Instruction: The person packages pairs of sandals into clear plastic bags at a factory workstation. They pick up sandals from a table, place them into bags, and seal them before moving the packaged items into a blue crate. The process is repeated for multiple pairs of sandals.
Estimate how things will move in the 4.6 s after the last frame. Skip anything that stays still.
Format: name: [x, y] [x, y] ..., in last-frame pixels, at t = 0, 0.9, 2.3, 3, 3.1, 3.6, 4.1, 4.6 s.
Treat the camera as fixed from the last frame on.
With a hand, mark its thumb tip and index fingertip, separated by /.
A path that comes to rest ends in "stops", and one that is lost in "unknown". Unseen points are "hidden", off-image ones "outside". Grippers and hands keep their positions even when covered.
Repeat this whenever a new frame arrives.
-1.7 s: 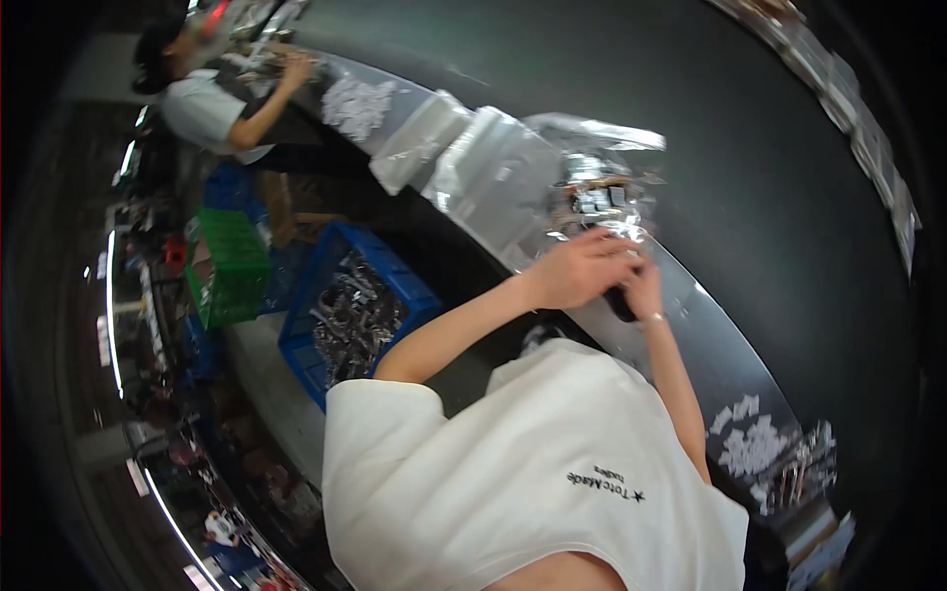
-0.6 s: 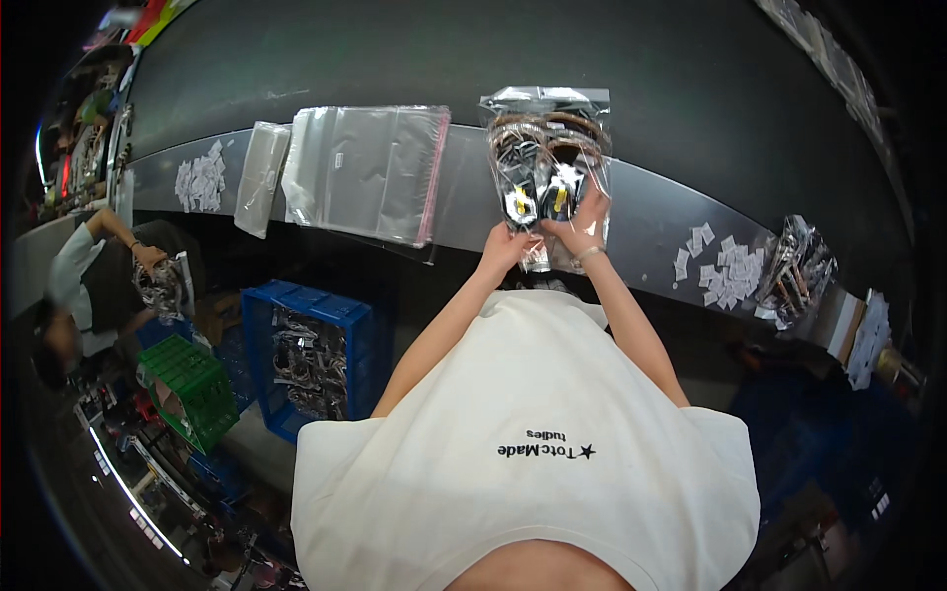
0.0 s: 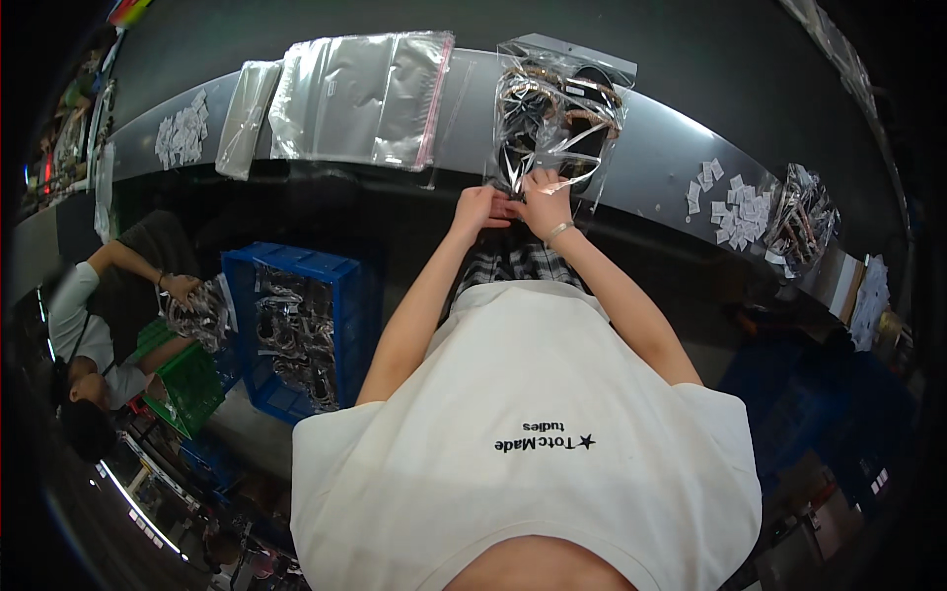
pair of black sandals with tan straps: [556, 127] [556, 130] [798, 218] [814, 214] [818, 215] [576, 252] [369, 385] [258, 381]
clear plastic bag with header: [559, 120] [557, 125] [802, 216] [817, 211] [821, 212] [573, 245] [363, 385] [255, 381]
stack of bagged sandals: [800, 220] [800, 220] [800, 220] [815, 247] [820, 249] [614, 299] [393, 398] [267, 387]
left hand: [493, 190]/[506, 198] [480, 209]/[506, 197] [796, 230]/[776, 231] [816, 226]/[786, 194] [818, 232]/[790, 191] [592, 321]/[543, 298] [380, 433]/[373, 424] [398, 459]/[400, 453]
right hand: [512, 203]/[523, 191] [625, 234]/[614, 213] [804, 251]/[794, 252] [826, 235]/[803, 225] [828, 236]/[805, 224] [636, 244]/[621, 227] [371, 380]/[365, 364] [243, 384]/[253, 378]

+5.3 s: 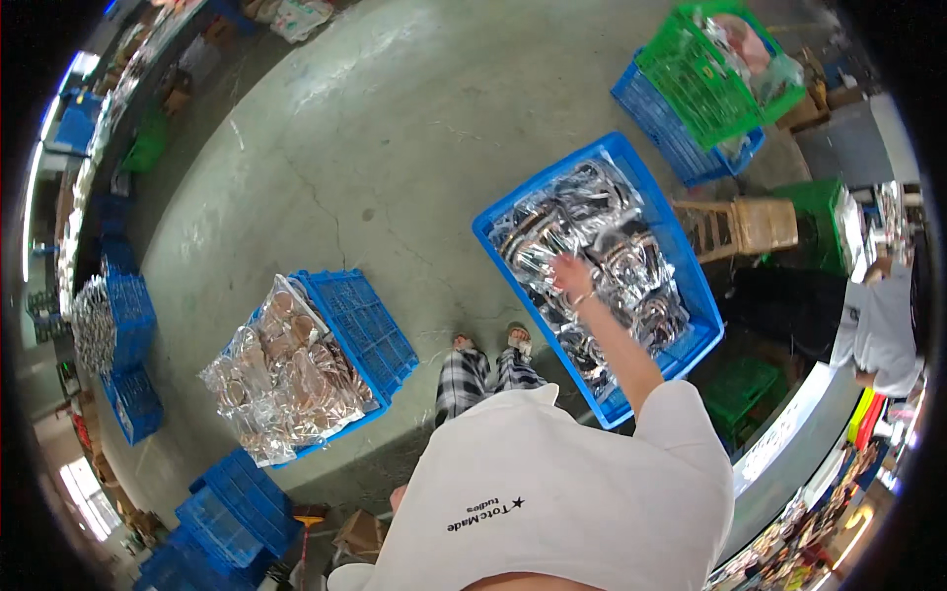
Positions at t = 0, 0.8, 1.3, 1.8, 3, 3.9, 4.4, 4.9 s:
left hand: [402, 476]/[409, 478] [231, 140]/[232, 142] [256, 219]/[258, 225] [202, 52]/[204, 54] [196, 11]/[189, 16] stops

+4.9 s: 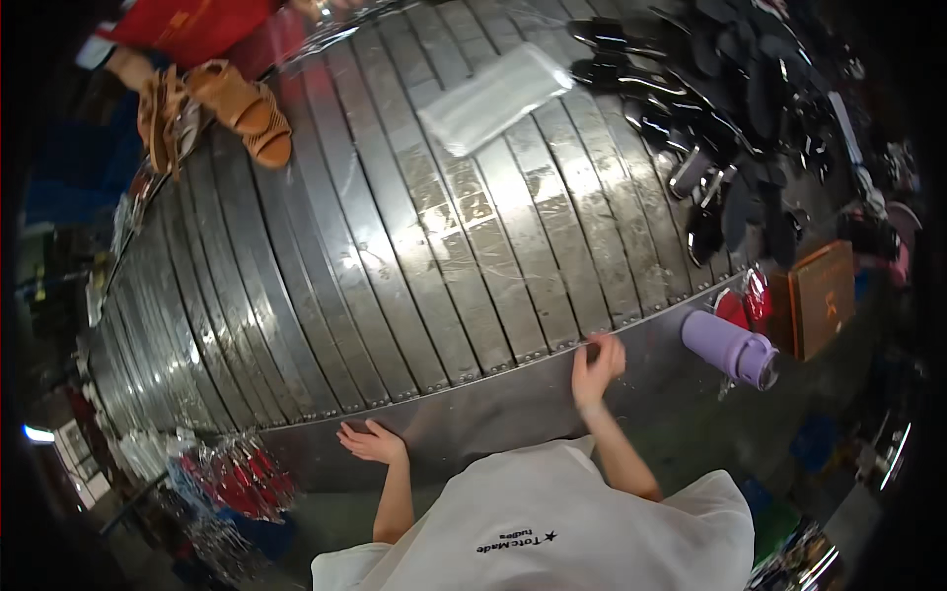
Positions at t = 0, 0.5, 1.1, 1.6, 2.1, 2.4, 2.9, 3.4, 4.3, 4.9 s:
stack of clear plastic bags: [496, 99] [503, 109] [484, 274] [481, 326] [455, 456] [422, 477] [378, 473] [397, 489] [417, 502] [362, 441]
left hand: [368, 420]/[342, 425] [370, 425]/[347, 430] [434, 269]/[416, 227] [461, 346]/[462, 303] [438, 488]/[441, 440] [404, 504]/[399, 454] [367, 505]/[349, 461] [355, 477]/[365, 452] [438, 501]/[418, 497] [396, 475]/[395, 472]
right hand: [579, 349]/[596, 332] [497, 105]/[503, 98] [458, 266]/[461, 273] [481, 293]/[467, 305] [519, 364]/[499, 349] [462, 523]/[406, 537] [384, 511]/[389, 492] [376, 499]/[365, 482] [380, 557]/[370, 541] [377, 483]/[358, 481]

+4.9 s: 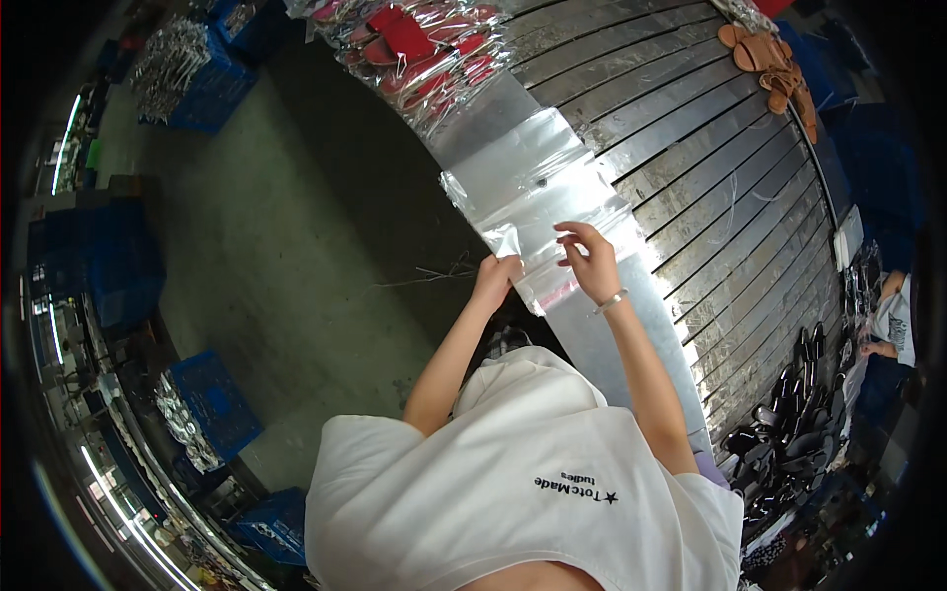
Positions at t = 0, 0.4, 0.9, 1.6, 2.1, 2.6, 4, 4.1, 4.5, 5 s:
stack of clear plastic bags: [539, 207] [559, 209] stops
pair of black slide sandals: [758, 443] [758, 443] [758, 443] [760, 421] [663, 341] [661, 297] [714, 327] [746, 337] [779, 362] [763, 338]
clear plastic bag: hidden hidden hidden hidden hidden hidden [748, 302] [766, 337] [789, 335] [745, 329]
left hand: [515, 257]/[517, 255] [548, 234]/[545, 237] [515, 103]/[507, 109] [700, 242]/[713, 220] [654, 313]/[649, 307] [618, 252]/[628, 247] [717, 368]/[728, 380] [711, 393]/[724, 404] [690, 398]/[714, 371] [654, 381]/[674, 375]
right hand: [573, 252]/[562, 226] [540, 251]/[543, 253] [725, 353]/[732, 353] [749, 425]/[744, 432] [661, 364]/[693, 354] [632, 327]/[645, 319] [696, 355]/[701, 356] [716, 369]/[724, 363] [765, 389]/[759, 377] [755, 353]/[751, 352]

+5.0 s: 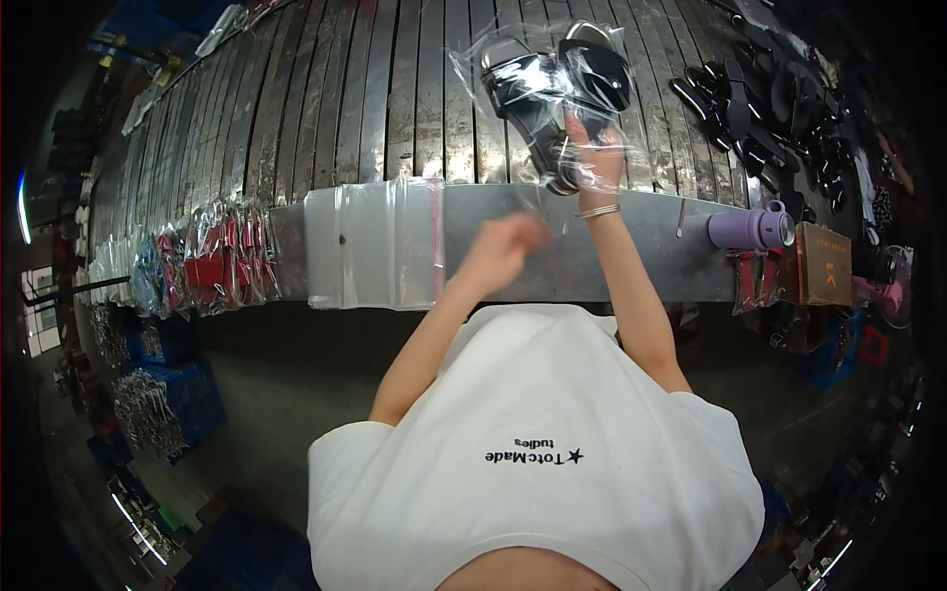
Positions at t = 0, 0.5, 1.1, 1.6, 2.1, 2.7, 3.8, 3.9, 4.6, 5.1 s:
pair of black slide sandals: [559, 100] [533, 187] [528, 186] [529, 179] [544, 105] stops
clear plastic bag: [553, 115] [533, 206] [532, 206] [529, 188] [540, 109] [550, 109] stops
pair of black slide sandals: hidden hidden hidden hidden [720, 102] [696, 78] [527, 232] [523, 225] [452, 228] [412, 179]
clear plastic bag: hidden hidden hidden hidden hidden hidden hidden hidden [388, 235] [398, 156]
left hand: [536, 247]/[546, 222] [522, 244]/[521, 237] [478, 261]/[490, 266] [473, 232]/[476, 235] [440, 147]/[444, 139] [316, 271]/[304, 275] [482, 210]/[486, 215] [486, 213]/[482, 213] [382, 236]/[379, 229] [449, 229]/[445, 205]
right hand: [568, 116]/[573, 120] [552, 226]/[564, 192] [535, 304]/[544, 300] [575, 231]/[577, 221] [584, 121]/[579, 137] [702, 103]/[698, 107] [550, 265]/[579, 251] [538, 271]/[566, 255] [486, 256]/[502, 231] [450, 217]/[459, 201]

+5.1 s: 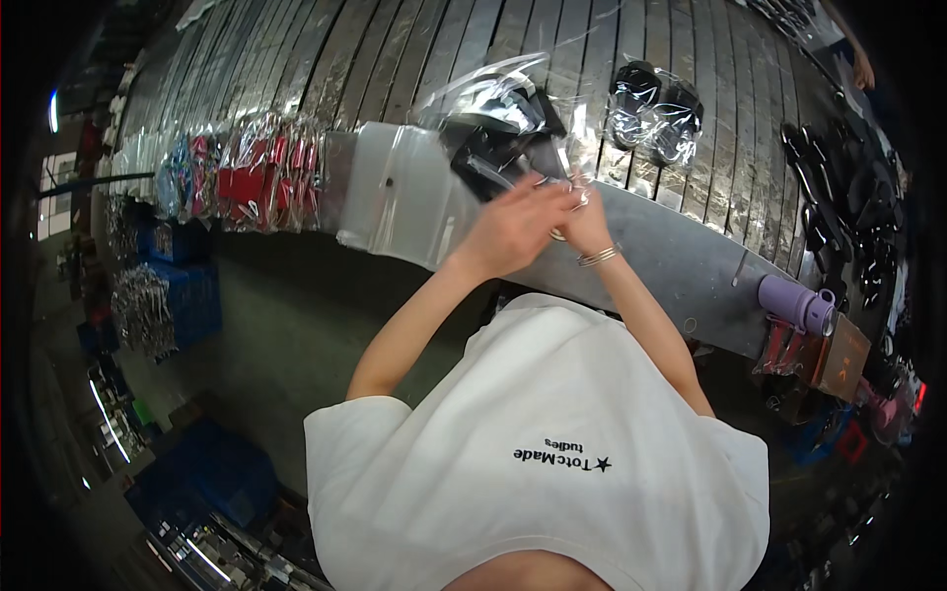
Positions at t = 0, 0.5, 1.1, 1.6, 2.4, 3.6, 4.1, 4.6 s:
pair of black slide sandals: [511, 148] [616, 132] [592, 182] [592, 182] [585, 204] [629, 95] [620, 96] [620, 96]
clear plastic bag: [511, 121] [612, 127] [593, 214] [594, 213] [583, 218] [631, 91] [621, 91] [621, 91]
pair of black slide sandals: hidden hidden hidden hidden hidden [799, 150] [698, 175] [607, 235]
left hand: [542, 216]/[548, 191] [597, 243]/[604, 208] [529, 264]/[540, 273] [524, 268]/[535, 277] [531, 215]/[527, 234] [607, 91]/[571, 63] [690, 220]/[675, 164] [576, 224]/[569, 221]
right hand: [540, 200]/[551, 185] [612, 171]/[623, 172] [542, 282]/[549, 276] [535, 292]/[543, 287] [624, 245]/[615, 253] [797, 137]/[799, 146] [730, 183]/[721, 186] [640, 267]/[663, 246]

